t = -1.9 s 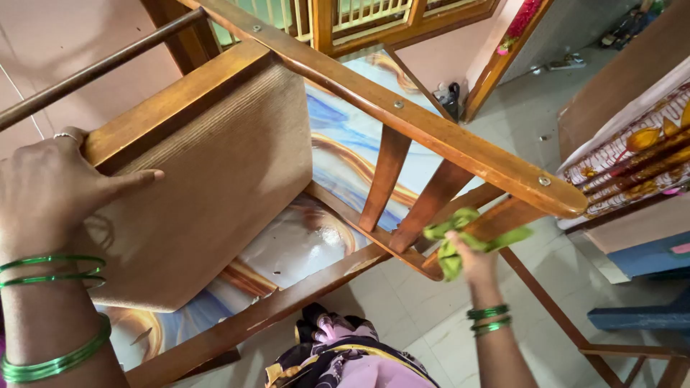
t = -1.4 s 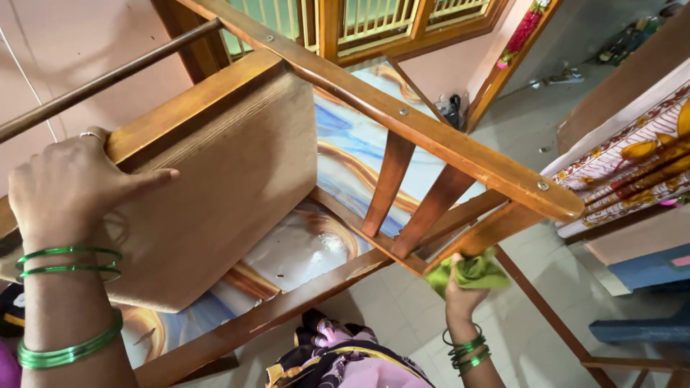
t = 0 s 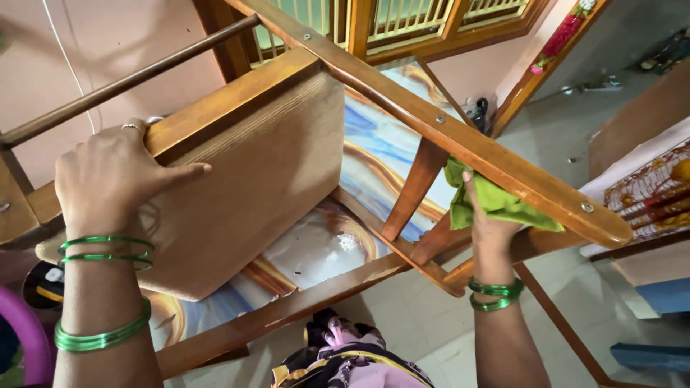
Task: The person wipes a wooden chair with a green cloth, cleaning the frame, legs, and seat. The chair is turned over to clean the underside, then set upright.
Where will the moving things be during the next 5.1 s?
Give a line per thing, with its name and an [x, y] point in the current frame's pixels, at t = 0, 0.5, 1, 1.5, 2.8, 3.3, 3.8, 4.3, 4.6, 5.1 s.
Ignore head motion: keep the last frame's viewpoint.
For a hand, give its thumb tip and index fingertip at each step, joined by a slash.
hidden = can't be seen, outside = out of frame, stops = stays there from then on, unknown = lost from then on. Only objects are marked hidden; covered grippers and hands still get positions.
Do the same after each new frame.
green cloth: [487, 202] [429, 253] [474, 217] [453, 234] [425, 186] [385, 244] [383, 256] [371, 262] [351, 249] [342, 244]
wooden chair with beige seat: [275, 152] [272, 159] [277, 150] [266, 156] [229, 171] [201, 176] [192, 182] [187, 177] [184, 171] [195, 158]
left hand: [206, 176]/[142, 137] [205, 179]/[141, 148] [206, 175]/[142, 141] [197, 176]/[137, 134] [118, 209]/[79, 157] [96, 208]/[28, 182] [95, 214]/[28, 193] [92, 217]/[22, 195] [96, 208]/[29, 190] [105, 204]/[38, 170]
right hand: [467, 180]/[505, 165] [413, 239]/[429, 230] [443, 200]/[459, 194] [433, 218]/[444, 212] [432, 165]/[440, 152] [374, 221]/[390, 214] [378, 262]/[395, 242] [372, 270]/[374, 260] [347, 256]/[347, 243] [343, 250]/[342, 239]

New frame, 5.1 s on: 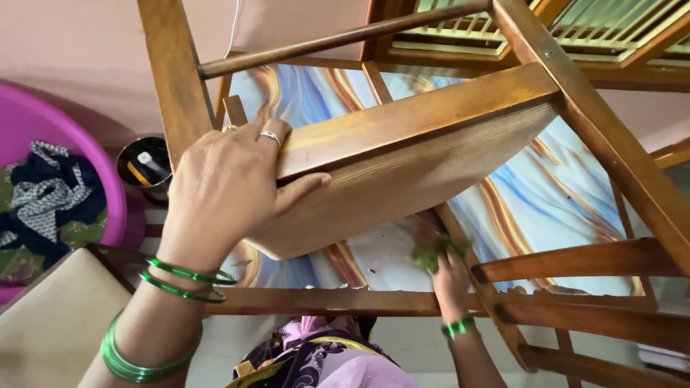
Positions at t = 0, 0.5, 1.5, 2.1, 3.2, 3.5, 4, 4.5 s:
green cloth: [438, 252] [432, 223] [484, 203] [412, 162] [395, 231] [302, 260] [390, 195] [439, 244]
wooden chair with beige seat: [426, 164] [430, 168] [425, 191] [405, 187] [368, 194] [375, 198] [390, 210] [420, 204]
left hand: [325, 178]/[277, 121] [327, 181]/[277, 126] [345, 183]/[295, 145] [294, 154]/[283, 126] [293, 150]/[277, 146] [287, 150]/[258, 145] [287, 165]/[266, 156] [298, 174]/[283, 168]
right hand: [438, 259]/[440, 248] [440, 222]/[448, 202] [478, 212]/[500, 192] [413, 186]/[415, 163] [403, 242]/[412, 235] [300, 265]/[303, 247] [399, 222]/[419, 204] [451, 242]/[466, 239]

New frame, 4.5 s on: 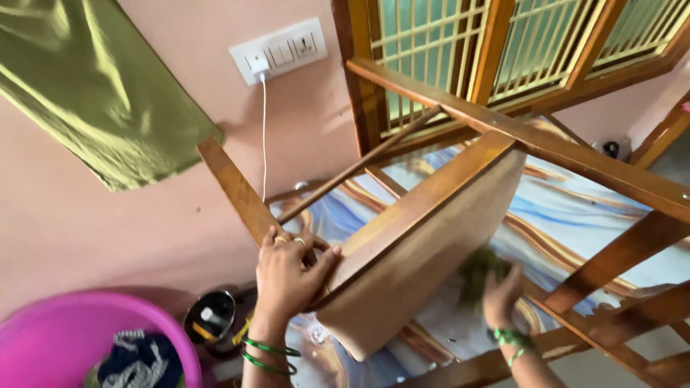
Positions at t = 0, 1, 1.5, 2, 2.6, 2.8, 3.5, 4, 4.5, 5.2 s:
green cloth: [481, 274] [476, 215] [486, 260] [468, 262] [509, 188] [496, 235] [439, 299] [369, 355] [418, 241] [387, 249]
wooden chair with beige seat: [437, 237] [432, 234] [425, 234] [425, 229] [424, 219] [422, 218] [425, 226] [418, 227] [419, 237] [428, 237]
left hand: [339, 249]/[326, 250] [325, 247]/[312, 248] [319, 247]/[309, 247] [320, 243]/[307, 244] [322, 239]/[311, 240] [320, 239]/[308, 244] [328, 241]/[315, 245] [328, 235]/[314, 244] [326, 236]/[315, 243] [325, 242]/[316, 247]
right hand: [491, 268]/[502, 260] [458, 229]/[468, 209] [484, 251]/[495, 238] [462, 248]/[471, 240] [510, 175]/[506, 170] [481, 227]/[479, 224] [426, 288]/[424, 284] [397, 325]/[393, 313] [420, 253]/[425, 242] [392, 271]/[387, 253]

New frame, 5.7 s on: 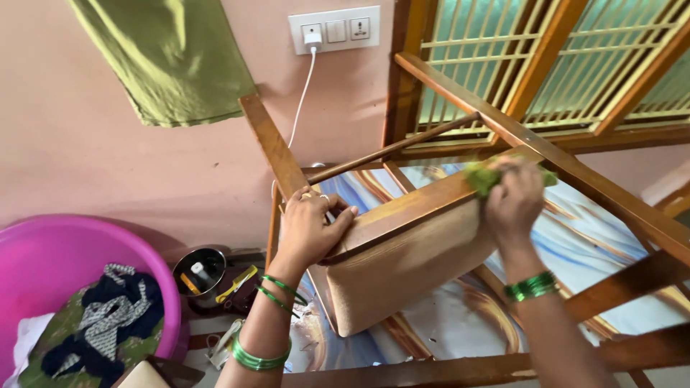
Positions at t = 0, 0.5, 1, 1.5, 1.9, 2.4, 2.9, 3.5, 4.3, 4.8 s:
green cloth: [494, 176] [424, 199] [451, 186] [495, 160] [360, 227] [500, 154] [368, 230] [385, 144] [421, 154] [347, 217]
wooden chair with beige seat: [447, 232] [457, 226] [454, 227] [452, 228] [457, 228] [453, 223] [460, 225] [457, 224] [451, 225] [466, 206]
left hand: [354, 208]/[345, 214] [346, 197]/[343, 186] [349, 201]/[343, 191] [348, 203]/[340, 187] [346, 205]/[339, 186] [345, 204]/[344, 196] [340, 203]/[338, 193] [325, 223]/[296, 189] [320, 227]/[304, 202] [383, 243]/[332, 193]
right hand: [506, 181]/[501, 169] [418, 208]/[411, 202] [422, 198]/[421, 187] [493, 154]/[495, 148] [357, 237]/[362, 215] [518, 145]/[516, 137] [374, 234]/[371, 211] [386, 135]/[382, 125] [423, 148]/[415, 146] [344, 245]/[319, 175]

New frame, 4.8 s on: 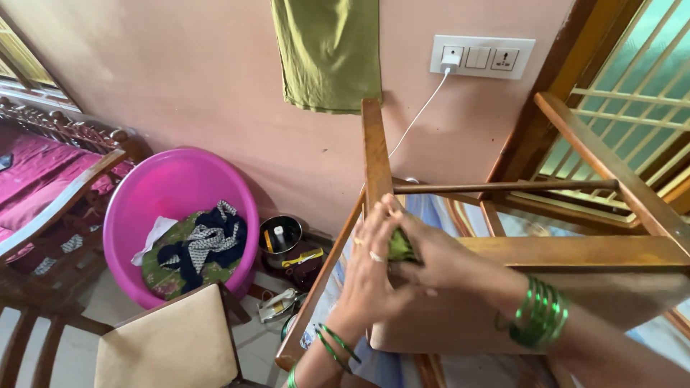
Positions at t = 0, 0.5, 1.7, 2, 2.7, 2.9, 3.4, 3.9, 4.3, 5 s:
green cloth: [401, 245] [400, 249] [396, 114] [386, 104] [385, 99] [389, 99] [397, 109] [402, 227] [394, 130] [382, 190]
wooden chair with beige seat: [539, 291] [529, 297] [528, 266] [522, 272] [518, 286] [519, 287] [523, 291] [535, 298] [535, 297] [528, 279]
left hand: [428, 287]/[393, 216] [387, 272]/[397, 245] [403, 117]/[397, 110] [389, 98]/[382, 103] [387, 107]/[379, 104] [389, 104]/[382, 104] [402, 112]/[395, 108] [396, 247]/[404, 227] [392, 136]/[389, 126] [371, 199]/[383, 182]
right hand: [388, 270]/[391, 193] [474, 252]/[480, 203] [505, 259]/[522, 243] [510, 265]/[532, 249] [515, 254]/[533, 242] [516, 250]/[533, 240] [517, 241]/[535, 234] [494, 226]/[502, 221] [482, 230]/[495, 230] [476, 220]/[485, 213]

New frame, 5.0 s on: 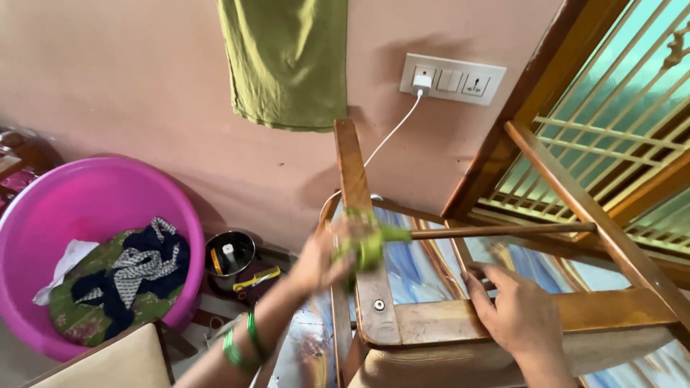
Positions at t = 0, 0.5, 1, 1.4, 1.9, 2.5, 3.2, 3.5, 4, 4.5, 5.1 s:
green cloth: [367, 242] [356, 128] [381, 243] [404, 324] [479, 308] [430, 308] [540, 328] [626, 337] [360, 367] [511, 371] outside
wooden chair with beige seat: [523, 345] [520, 352] [515, 354] [510, 344] [510, 342] [511, 345] outside [509, 382] [518, 373] [506, 375] [500, 364]
left hand: [354, 253]/[367, 233] [355, 135]/[346, 122] [364, 266]/[375, 242] [399, 369]/[412, 326] [514, 344]/[504, 297] [439, 344]/[447, 310] [399, 334]/[405, 281] [398, 307]/[395, 284] [402, 288]/[386, 288] [393, 290]/[373, 289] [405, 286]/[370, 287]
right hand: [467, 278]/[473, 267] [480, 274]/[479, 269] [478, 266]/[478, 256] [500, 258]/[503, 252] [492, 259]/[495, 252] [504, 257]/[507, 242] [515, 346]/[535, 337] [591, 355]/[615, 337] outside/[345, 381] outside outside/[547, 387]

